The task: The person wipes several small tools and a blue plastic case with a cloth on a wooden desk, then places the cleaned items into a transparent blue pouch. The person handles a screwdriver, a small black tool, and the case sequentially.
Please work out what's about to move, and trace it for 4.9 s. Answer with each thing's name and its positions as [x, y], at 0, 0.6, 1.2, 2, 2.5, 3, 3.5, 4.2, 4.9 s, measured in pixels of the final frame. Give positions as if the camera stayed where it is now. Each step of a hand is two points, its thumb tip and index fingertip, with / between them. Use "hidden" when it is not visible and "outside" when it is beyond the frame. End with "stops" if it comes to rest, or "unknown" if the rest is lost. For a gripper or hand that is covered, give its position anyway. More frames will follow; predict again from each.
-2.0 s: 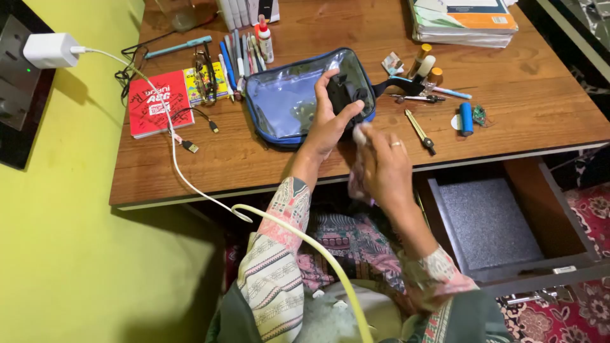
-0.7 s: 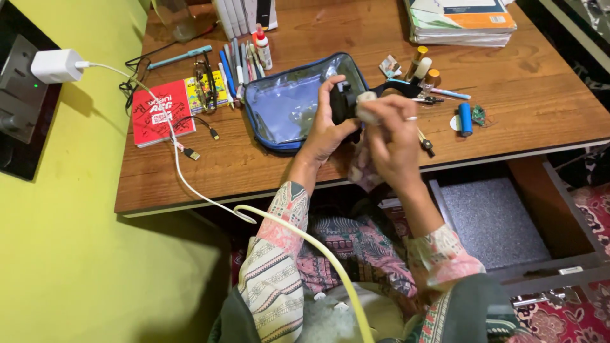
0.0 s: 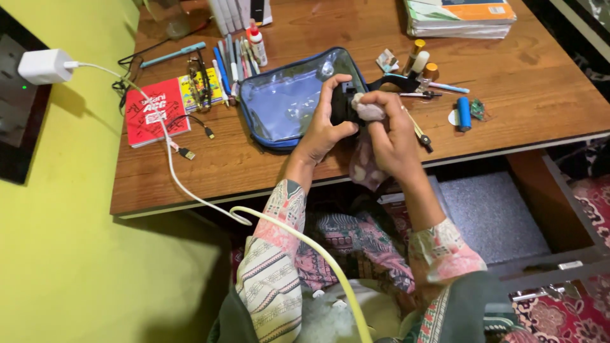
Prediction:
black bike light with mount: [344, 105] [344, 103] [340, 101] [337, 104] [336, 105] [349, 107] [337, 99] [337, 103] [380, 107]
purple cloth with white spots: [367, 148] [375, 148] [360, 173] [350, 170] [341, 149] [357, 149] [353, 174] [335, 150] [395, 138]
left hand: [356, 128]/[349, 77] [334, 107]/[327, 67] [346, 96]/[347, 82] [317, 86]/[327, 76] [316, 87]/[337, 85] [347, 101]/[348, 85] [317, 88]/[332, 78] [327, 89]/[339, 81] [359, 92]/[375, 84]
right hand: [380, 119]/[373, 101] [401, 113]/[402, 82] [369, 157]/[361, 141] [367, 150]/[357, 137] [360, 106]/[358, 77] [369, 97]/[368, 67] [361, 141]/[347, 128] [357, 89]/[360, 69] [405, 80]/[421, 65]

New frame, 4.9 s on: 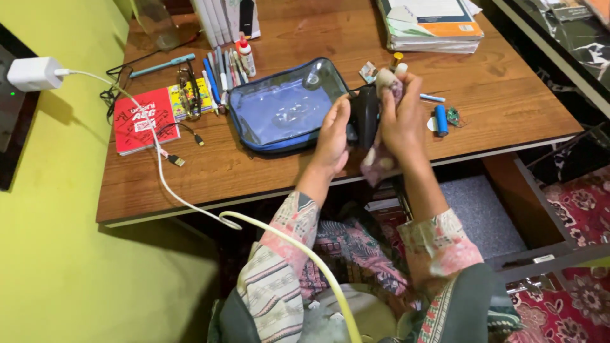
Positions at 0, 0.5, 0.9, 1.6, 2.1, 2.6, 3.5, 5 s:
black bike light with mount: [364, 115] [382, 121] [372, 125] [348, 127] [329, 144] [324, 144] [299, 124] [266, 112]
purple cloth with white spots: [378, 143] [397, 102] [406, 131] stops
left hand: [344, 102]/[359, 94] [361, 104]/[376, 98] [357, 114]/[367, 104] [298, 150]/[293, 135] [293, 147]/[302, 129] [295, 144]/[301, 131] [297, 150]/[301, 135] [299, 143]/[296, 136]
right hand: [386, 90]/[400, 77] [410, 93]/[409, 87] [362, 142]/[380, 111] [349, 138]/[356, 121] [341, 145]/[337, 132] [340, 124]/[336, 129] [319, 131]/[320, 123] [249, 136]/[294, 98]

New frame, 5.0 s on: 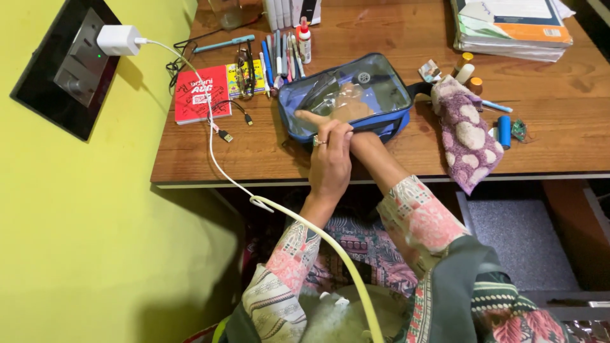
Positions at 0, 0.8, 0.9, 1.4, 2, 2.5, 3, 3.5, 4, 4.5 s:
black bike light with mount: [319, 97] [302, 107] [295, 109] [299, 108] [297, 111] [314, 104] stops
purple cloth with white spots: [467, 134] [467, 134] [467, 134] [467, 134] [467, 134] [467, 134] [459, 103] [562, 89] [477, 178] [483, 182]
metal divider compass with black head: hidden hidden hidden hidden hidden hidden hidden [471, 140] [468, 133] [479, 151]
left hand: [349, 132]/[348, 124] [351, 134]/[348, 128] [350, 134]/[347, 127] [350, 134]/[347, 128] [350, 132]/[347, 128] [348, 132]/[352, 123] [422, 135]/[428, 127] [448, 134]/[450, 131] [460, 144]/[468, 135] [468, 153]/[479, 143]
right hand: [299, 119]/[349, 86] [307, 122]/[313, 96] [304, 123]/[309, 100] [308, 122]/[312, 106] [321, 135]/[318, 128] [350, 143]/[353, 141] [449, 114]/[473, 83] [585, 90]/[582, 65] [471, 150]/[487, 147] [476, 159]/[485, 155]

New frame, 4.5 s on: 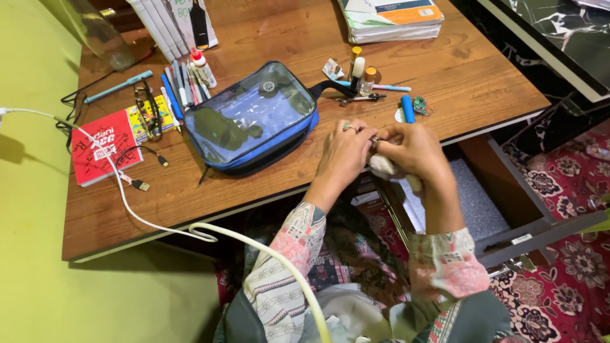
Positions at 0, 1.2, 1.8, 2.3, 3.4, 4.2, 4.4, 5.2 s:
purple cloth with white spots: [387, 167] [357, 126] [337, 133] [345, 135] [327, 165] [323, 152] [325, 148] [366, 132]
metal divider compass with black head: [375, 140] [340, 120] hidden hidden [324, 108] [312, 111] [317, 110] [343, 115]
left hand: [369, 143]/[376, 132] [338, 127]/[344, 139] [335, 130]/[344, 131] [325, 124]/[336, 113] [322, 121]/[323, 116] [304, 118]/[313, 96] [307, 117]/[326, 97] [324, 124]/[337, 138]
right hand: [378, 147]/[385, 141] [377, 78]/[361, 76] [342, 99]/[336, 95] [374, 100]/[365, 93] [328, 126]/[326, 114] [319, 140]/[322, 111] [320, 136]/[329, 111] [375, 107]/[380, 87]

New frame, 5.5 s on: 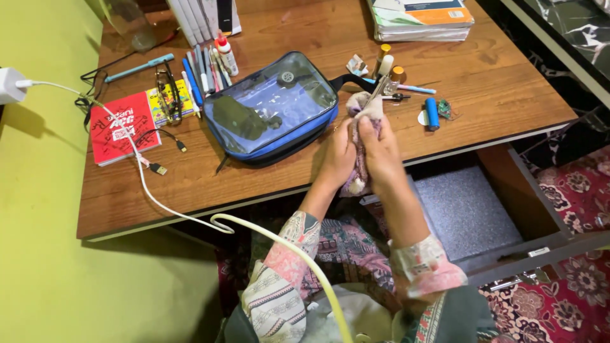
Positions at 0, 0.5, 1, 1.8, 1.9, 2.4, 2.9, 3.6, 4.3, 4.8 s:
purple cloth with white spots: [361, 138] [383, 122] [384, 130] [379, 161] [378, 162] [369, 162] [367, 159] [373, 148] [360, 150] [381, 129]
metal divider compass with black head: [376, 95] [374, 118] [370, 113] [364, 105] [365, 104] [353, 115] [349, 110] [348, 116] [346, 123] [365, 99]
left hand: [354, 128]/[361, 121] [367, 127]/[366, 134] [370, 126]/[366, 134] [366, 124]/[366, 131] [366, 125]/[366, 131] [349, 113]/[353, 114] [347, 105]/[347, 105] [352, 104]/[348, 100] [322, 98]/[326, 99] [363, 111]/[363, 117]
right hand: [372, 117]/[367, 109] [395, 85]/[389, 79] [393, 92]/[388, 87] [373, 110]/[374, 108] [369, 107]/[368, 106] [356, 125]/[356, 123] [354, 116]/[354, 112] [358, 99]/[357, 98] [370, 97]/[366, 100] [411, 67]/[404, 72]

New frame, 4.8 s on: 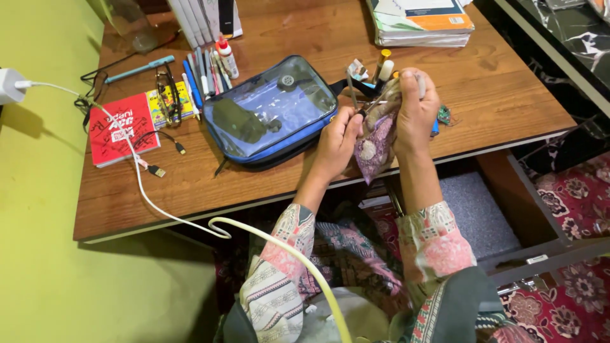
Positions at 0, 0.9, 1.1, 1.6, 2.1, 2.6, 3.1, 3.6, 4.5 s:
purple cloth with white spots: [378, 133] [368, 129] [357, 137] [392, 109] [362, 146] [376, 131] [369, 138] [386, 143] [342, 126]
metal divider compass with black head: [362, 103] [356, 99] [345, 94] [355, 99] [366, 113] [378, 121] [377, 119] [360, 102] [350, 97]
left hand: [361, 116]/[360, 121] [358, 116]/[355, 108] [350, 113]/[349, 108] [354, 116]/[355, 120] [348, 115]/[366, 112] [359, 122]/[368, 138] [357, 118]/[365, 132] [349, 114]/[357, 121] [348, 115]/[338, 102]
right hand: [409, 73]/[401, 77] [387, 78]/[377, 79] [365, 96]/[359, 93] [437, 63]/[417, 60] [369, 108]/[355, 90] [390, 76]/[382, 73] [377, 84]/[370, 83] [406, 81]/[391, 89] [343, 131]/[347, 111]

